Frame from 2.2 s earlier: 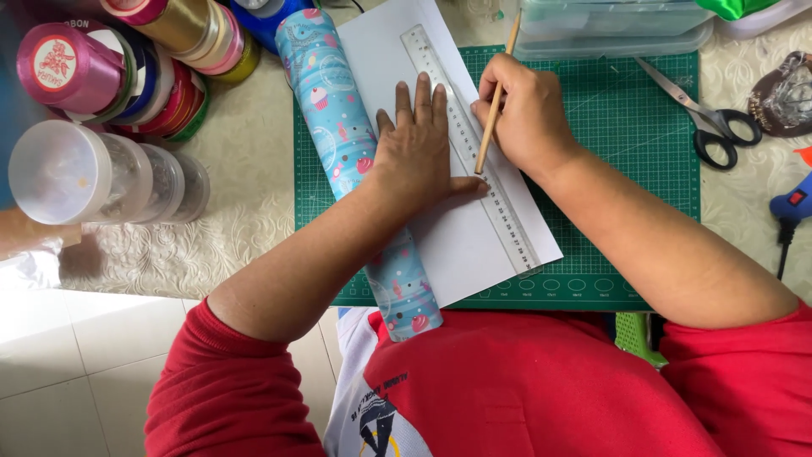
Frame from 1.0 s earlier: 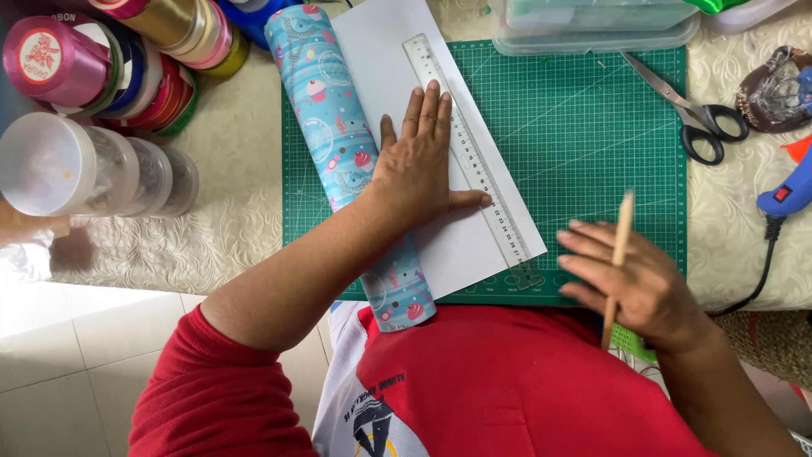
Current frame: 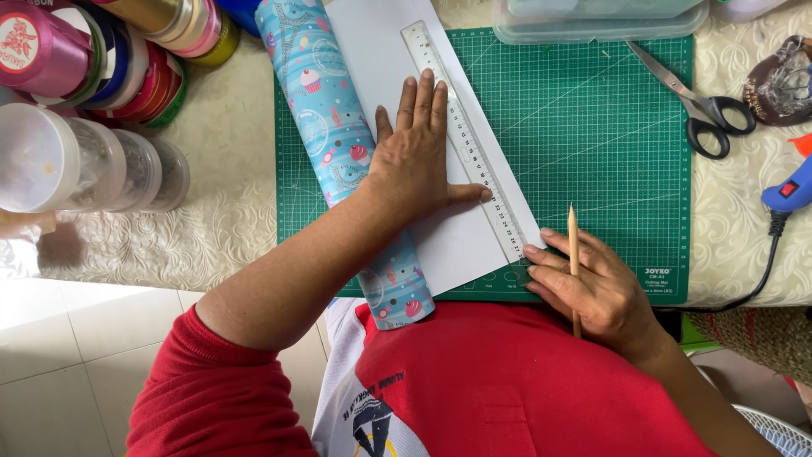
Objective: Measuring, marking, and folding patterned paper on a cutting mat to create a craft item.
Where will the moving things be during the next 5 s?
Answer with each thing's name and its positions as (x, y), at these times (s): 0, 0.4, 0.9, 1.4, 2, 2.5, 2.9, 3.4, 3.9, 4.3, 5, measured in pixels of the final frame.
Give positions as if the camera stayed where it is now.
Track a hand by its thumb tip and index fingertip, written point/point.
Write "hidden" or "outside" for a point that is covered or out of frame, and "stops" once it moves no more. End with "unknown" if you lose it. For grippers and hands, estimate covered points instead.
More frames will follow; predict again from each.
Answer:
wooden pencil: (575, 270) (577, 269) (578, 267) (579, 267) (580, 268) (582, 267) (602, 277) (597, 275) (596, 276) (595, 275) (556, 94)
right hand: (527, 284)/(534, 268) (530, 284)/(534, 269) (530, 283)/(535, 270) (530, 282)/(535, 269) (532, 282)/(535, 270) (532, 282)/(537, 269) (542, 284)/(552, 280) (546, 280)/(546, 279) (545, 280)/(546, 278) (543, 279)/(544, 278) (503, 91)/(492, 66)

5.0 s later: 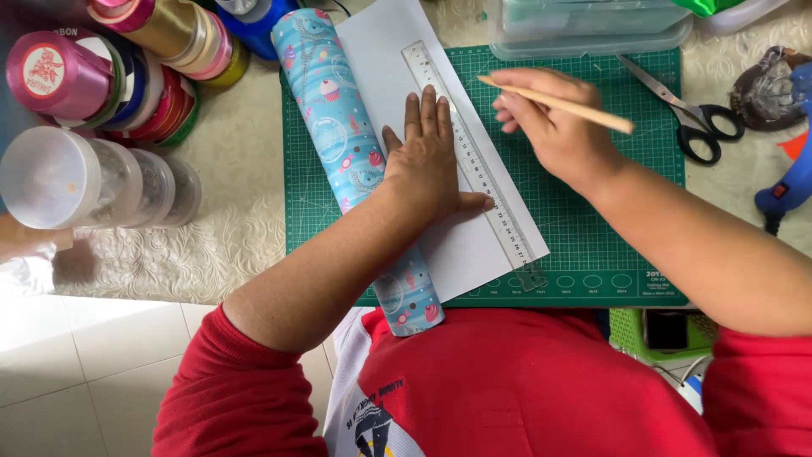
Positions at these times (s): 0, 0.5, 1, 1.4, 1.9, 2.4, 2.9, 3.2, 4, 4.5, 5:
wooden pencil: (556, 104) (525, 57) (522, 59) (541, 96) (614, 250) (620, 276) (578, 146) (560, 121) (524, 89) stops
right hand: (505, 102)/(494, 79) (473, 68)/(467, 74) (473, 71)/(468, 80) (488, 115)/(487, 124) (550, 241)/(546, 240) (560, 265)/(554, 258) (566, 191)/(592, 210) (561, 122)/(575, 103) (497, 132)/(472, 135) (455, 36)/(433, 39) (472, 66)/(451, 52)

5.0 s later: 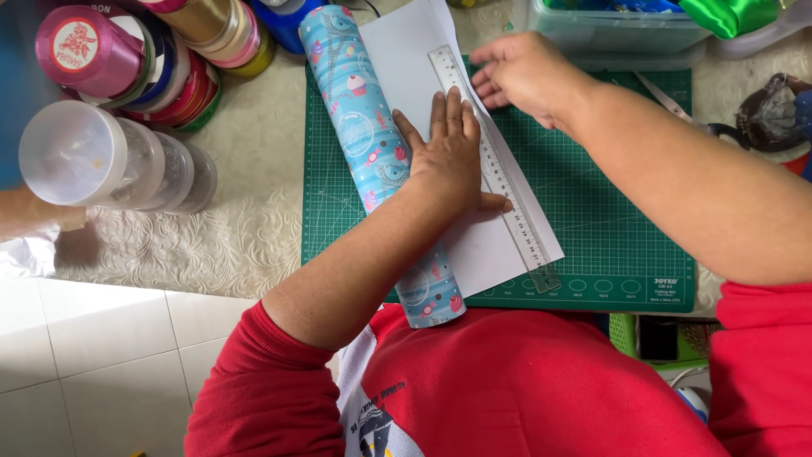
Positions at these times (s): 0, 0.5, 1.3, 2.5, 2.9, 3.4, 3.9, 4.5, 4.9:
wooden pencil: (543, 98) (543, 98) (575, 138) (561, 141) (577, 130) stops
clear plastic ruler: (494, 169) (492, 168) (490, 173) (489, 171) (490, 171) (489, 169) (489, 168) (506, 141) (499, 185)
blue patterned wrapping paper: (426, 168) (426, 167) (419, 167) (419, 165) (419, 164) (421, 165) (423, 168) (438, 163) (472, 234)
left hand: (510, 210)/(467, 102) (509, 209)/(465, 102) (509, 212)/(462, 110) (488, 176)/(465, 111) (488, 176)/(464, 112) (476, 189)/(462, 112) (429, 270)/(467, 151) (446, 250)/(472, 219) (579, 334)/(552, 264)
right hand: (492, 73)/(471, 59) (551, 198)/(525, 170) (598, 163)/(608, 150) (589, 155)/(596, 157) (599, 142)/(606, 147) (544, 244)/(555, 223) (500, 291)/(503, 257) (548, 226)/(542, 216) (593, 216)/(565, 214)

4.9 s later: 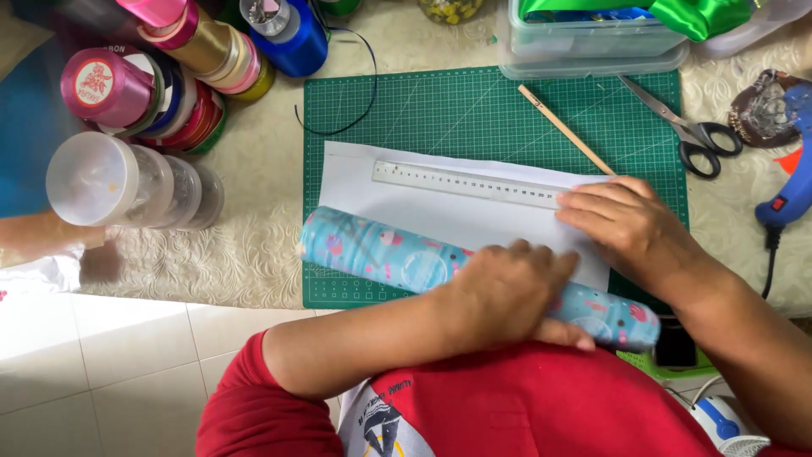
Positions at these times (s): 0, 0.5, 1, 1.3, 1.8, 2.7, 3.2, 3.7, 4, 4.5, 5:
clear plastic ruler: (495, 189) (479, 187) (472, 176) (473, 172) (475, 172) (471, 181) (439, 177) (397, 174) (441, 178) (468, 183) (464, 182)
left hand: (576, 334)/(550, 265) (409, 232)/(379, 207) (408, 213)/(369, 175) (402, 215)/(377, 173) (401, 214)/(390, 176) (405, 210)/(391, 180) (408, 211)/(392, 180) (409, 213)/(392, 181) (407, 211)/(392, 179) (403, 220)/(389, 179) (420, 212)/(442, 143)
right hand: (589, 217)/(561, 216) (549, 208)/(521, 206) (524, 194)/(501, 187) (523, 190)/(507, 183) (527, 184)/(514, 184) (439, 139)/(411, 142) (370, 130)/(349, 138) (336, 136)/(317, 128) (377, 133)/(350, 137) (544, 159)/(515, 147) (539, 200)/(543, 185)

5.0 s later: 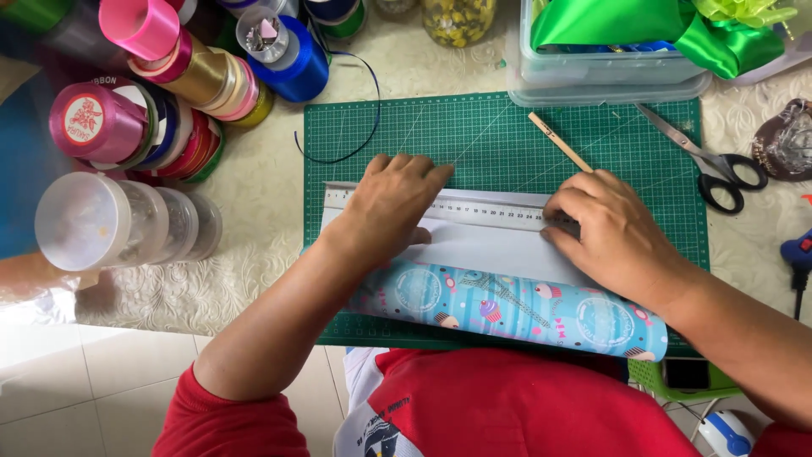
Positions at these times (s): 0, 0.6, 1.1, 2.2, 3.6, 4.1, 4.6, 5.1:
clear plastic ruler: (467, 211) (515, 226) hidden (447, 147) stops
blue patterned wrapping paper: (485, 264) (479, 264) (483, 274) (476, 271) (467, 272) (473, 273) (476, 275) (480, 270)
left hand: (422, 241)/(444, 171) (419, 238)/(435, 191) (428, 227)/(433, 176) (426, 225)/(451, 199) (435, 238)/(489, 197) (442, 254)/(488, 197) (433, 240)/(455, 195) (361, 212)/(360, 187)
right hand: (546, 232)/(551, 218) (616, 239)/(604, 231) unknown

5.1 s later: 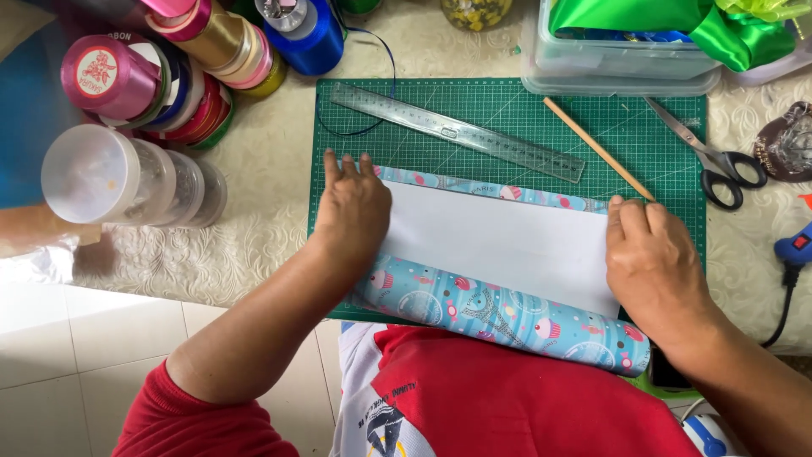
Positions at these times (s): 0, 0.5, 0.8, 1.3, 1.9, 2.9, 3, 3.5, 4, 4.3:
blue patterned wrapping paper: (482, 258) (482, 259) (476, 256) (465, 249) (471, 241) (473, 247) (473, 247) (472, 263) (485, 249) (494, 252)
left hand: (367, 195)/(367, 170) (357, 206)/(368, 164) (421, 219)/(452, 181) (407, 208)/(434, 177) (331, 183)/(327, 153) (455, 233)/(467, 218) (456, 239)/(477, 214) (447, 251)/(472, 223) (438, 271)/(458, 175) (443, 273)/(465, 180)
right hand: (622, 207)/(617, 203) (637, 219)/(628, 207) (541, 216)/(523, 204) (537, 204)/(515, 195) (668, 242)/(628, 215) (562, 266)/(563, 251) (555, 304)/(541, 264) (557, 364)/(518, 306) (589, 367)/(562, 308) (603, 362)/(563, 334)

